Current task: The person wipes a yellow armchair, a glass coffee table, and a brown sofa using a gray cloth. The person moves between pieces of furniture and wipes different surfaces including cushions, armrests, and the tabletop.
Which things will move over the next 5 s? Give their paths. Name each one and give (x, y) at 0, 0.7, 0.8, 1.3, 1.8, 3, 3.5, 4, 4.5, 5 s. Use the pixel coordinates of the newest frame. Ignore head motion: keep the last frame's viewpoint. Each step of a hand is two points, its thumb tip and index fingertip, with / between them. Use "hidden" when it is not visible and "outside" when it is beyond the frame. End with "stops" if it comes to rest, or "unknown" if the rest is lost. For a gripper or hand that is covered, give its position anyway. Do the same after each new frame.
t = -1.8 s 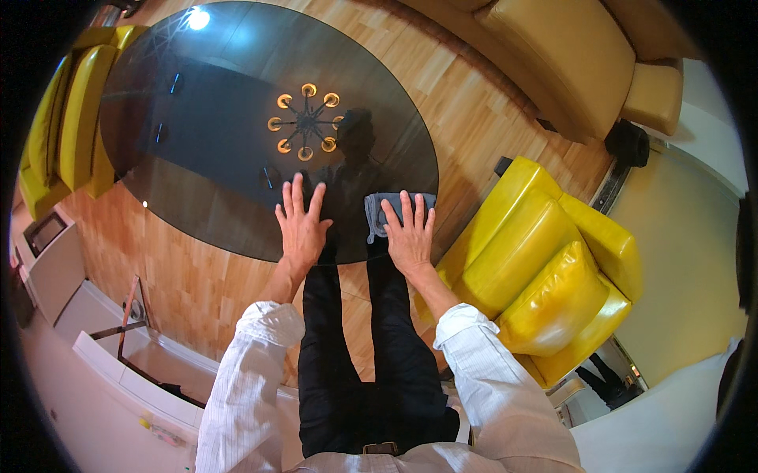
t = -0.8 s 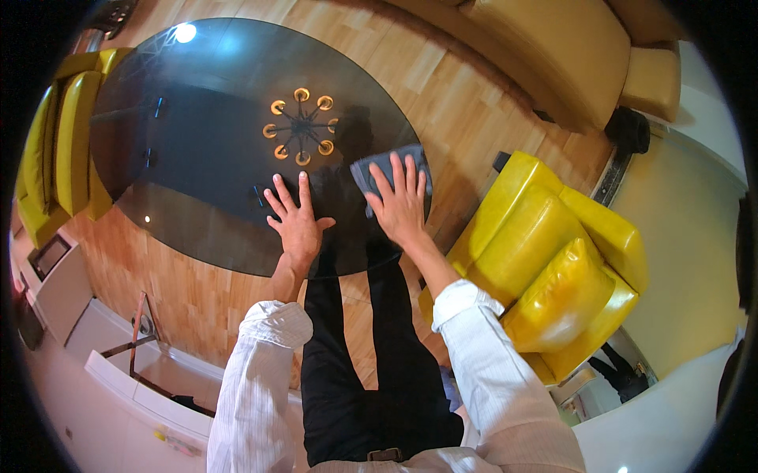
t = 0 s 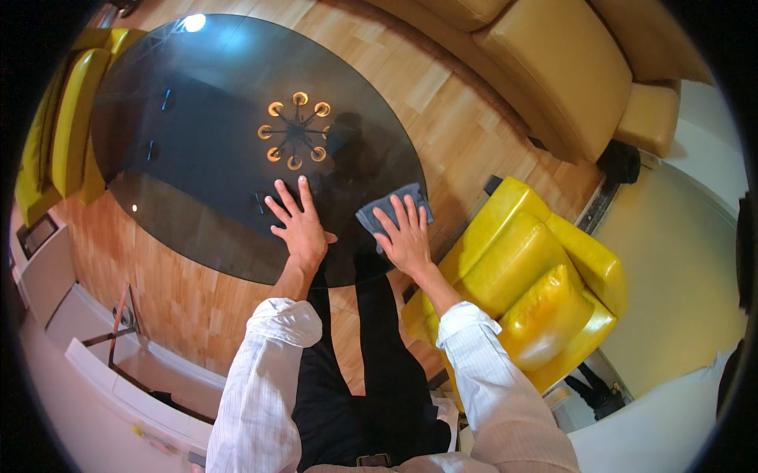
gray folded cloth: (396, 213) (400, 217) (399, 215) (398, 233) (386, 251) (317, 221) (345, 193) (362, 221) (362, 180) (361, 149)
left hand: (331, 239)/(302, 177) (332, 240)/(303, 177) (330, 239)/(302, 177) (329, 237)/(301, 174) (309, 237)/(300, 191) (293, 263)/(251, 230) (289, 221)/(261, 168) (287, 221)/(260, 168) (281, 223)/(255, 169) (306, 209)/(288, 140)
right hand: (376, 233)/(374, 207) (386, 243)/(378, 220) (384, 240)/(376, 217) (390, 261)/(376, 243) (391, 276)/(369, 270) (314, 244)/(297, 226) (336, 210)/(325, 188) (345, 237)/(344, 210) (342, 198)/(345, 169) (344, 174)/(346, 143)

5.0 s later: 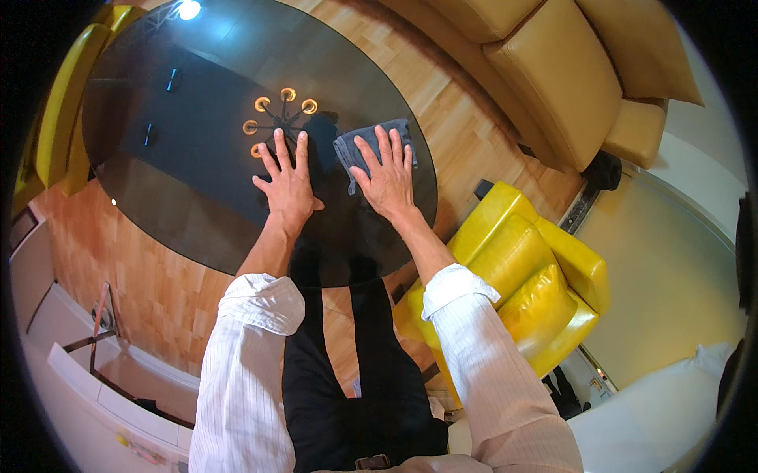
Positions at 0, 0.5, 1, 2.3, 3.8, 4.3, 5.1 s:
gray folded cloth: (375, 149) (382, 131) (379, 146) (362, 128) (323, 193) (334, 254) (304, 261)
left hand: (314, 206)/(303, 134) (313, 209)/(302, 137) (311, 214)/(298, 141) (321, 209)/(310, 138) (285, 245)/(273, 186) (239, 268)/(219, 215) (250, 268)/(227, 211)
right hand: (357, 172)/(361, 142) (362, 152)/(363, 121) (362, 173)/(356, 143) (340, 147)/(345, 115) (303, 218)/(300, 191) (325, 281)/(309, 264) (303, 288)/(282, 276)

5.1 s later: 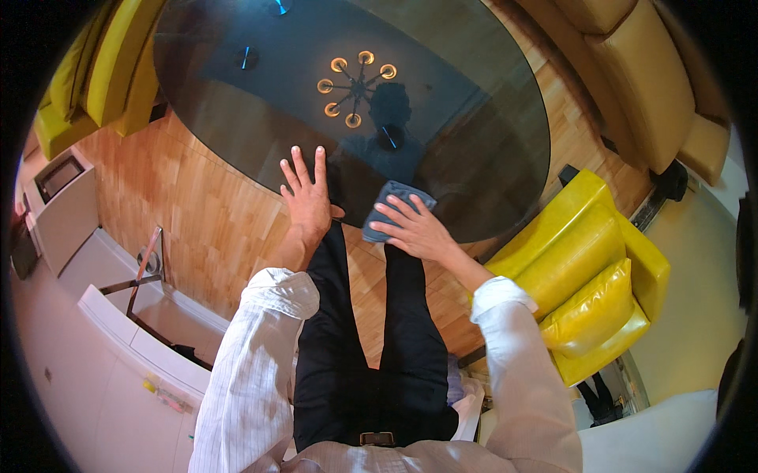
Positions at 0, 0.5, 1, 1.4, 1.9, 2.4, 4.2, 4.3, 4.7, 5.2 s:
gray folded cloth: (397, 212) (408, 215) (400, 211) (408, 142) (428, 114) (418, 148) (457, 121) (457, 127) (480, 55) (469, 67)
left hand: (335, 213)/(320, 148) (319, 205)/(317, 144) (317, 207)/(314, 147) (317, 208)/(309, 148) (305, 205)/(298, 146) (336, 142)/(343, 64) (365, 125)/(365, 50) (368, 126)/(368, 52) (377, 126)/(375, 51) (378, 127)/(376, 50)
right hand: (390, 241)/(371, 224) (399, 243)/(383, 225) (381, 228)/(380, 203) (383, 148)/(399, 123) (400, 115)/(422, 94) (392, 150)/(412, 129) (430, 112)/(453, 92) (428, 124)/(450, 103) (445, 50)/(471, 35) (436, 66)/(459, 46)

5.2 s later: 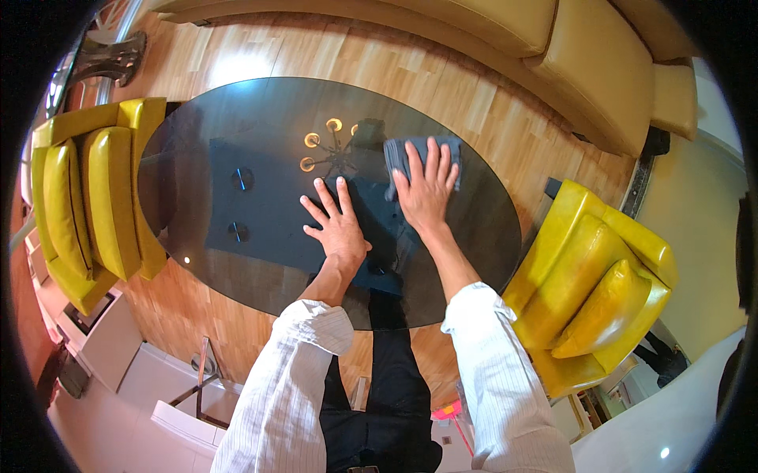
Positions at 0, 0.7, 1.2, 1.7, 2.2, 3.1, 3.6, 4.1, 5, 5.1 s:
gray folded cloth: (423, 164) (437, 155) (414, 201) (388, 252) (389, 221) (377, 308) (314, 297) (356, 292) (350, 234) (355, 253)
left hand: (366, 245)/(338, 179) (338, 223)/(319, 192) (342, 227)/(325, 196) (341, 224)/(323, 193) (341, 220)/(323, 189) (292, 265)/(280, 240) (285, 270)/(276, 247) (287, 272)/(278, 248) stops
right hand: (394, 175)/(407, 147) (408, 160)/(428, 135) (390, 215)/(395, 186) (368, 267)/(374, 244) (359, 232)/(372, 208) (370, 327)/(356, 316) (308, 322)/(294, 309) (345, 311)/(334, 296) (330, 250)/(335, 226) (337, 266)/(343, 244)

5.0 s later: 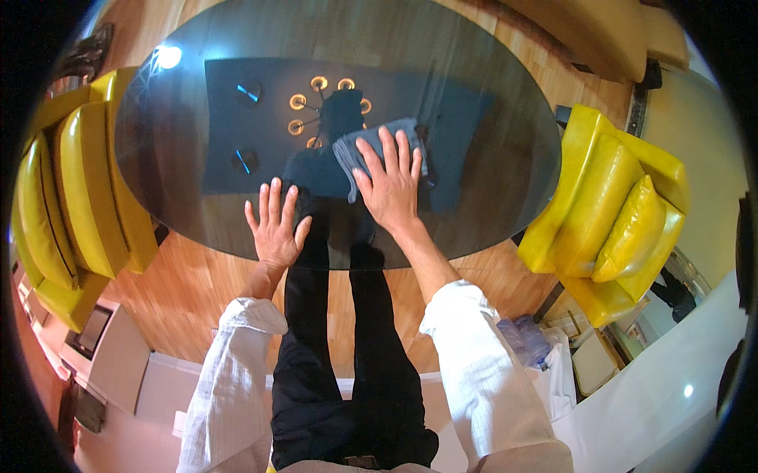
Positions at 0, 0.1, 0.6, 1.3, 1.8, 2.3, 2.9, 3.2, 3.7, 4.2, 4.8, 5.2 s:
gray folded cloth: (380, 153) (387, 176) (415, 131) (432, 101) (438, 83) (443, 91) (422, 66) (395, 32) (379, 26) (361, 24) (366, 24) (325, 33)
left hand: (307, 216)/(293, 186) (306, 218)/(293, 188) (336, 104)/(319, 69) (333, 112)/(315, 76) (334, 117)/(315, 82) (332, 126)/(311, 90) (335, 128)/(315, 93) (337, 125)/(318, 92) (341, 125)/(321, 91) (344, 122)/(325, 88) (293, 103)/(269, 76) (279, 106)/(266, 80)
right hand: (357, 175)/(362, 144) (365, 195)/(371, 167) (380, 141)/(398, 115) (393, 107)/(418, 83) (402, 90)/(424, 65) (409, 100)/(427, 72) (387, 83)/(399, 53) (353, 45)/(373, 16) (350, 52)/(358, 19) (333, 49)/(341, 15) (330, 38)/(350, 8) (300, 65)/(297, 33)

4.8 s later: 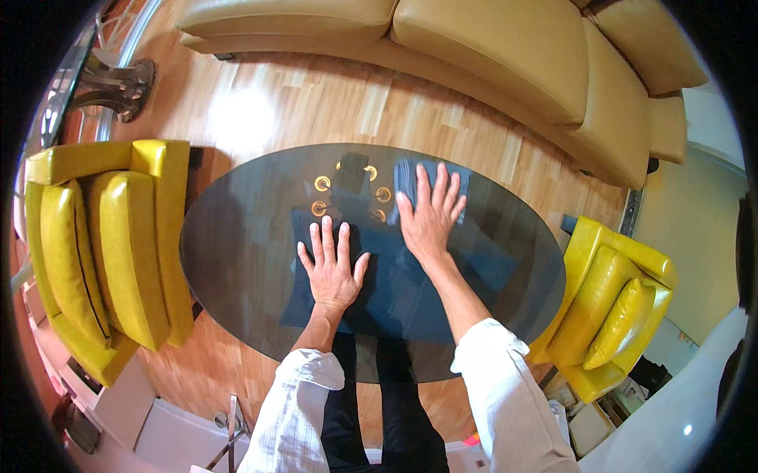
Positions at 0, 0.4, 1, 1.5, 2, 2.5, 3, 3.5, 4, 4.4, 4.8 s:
gray folded cloth: (430, 190) (396, 197) (400, 236) (410, 293) (412, 246) (421, 291) (431, 330) (434, 347) (433, 329) (423, 329) hidden
left hand: (363, 255)/(342, 226) (351, 256)/(339, 229) (346, 255)/(336, 228) (346, 251)/(336, 222) (349, 245)/(336, 216) (363, 261)/(358, 233) (390, 303)/(388, 279) (390, 302)/(388, 278) (387, 301)/(385, 277) (390, 300)/(388, 276) (347, 325)/(343, 303)
right hand: (398, 198)/(417, 169) (373, 225)/(372, 192) (374, 260)/(375, 228) (383, 306)/(389, 279) (382, 264)/(396, 236) (396, 306)/(407, 282) (410, 339)/(420, 319) (412, 356)/(422, 337) (412, 345)/(419, 325) (401, 347)/(406, 327) unknown

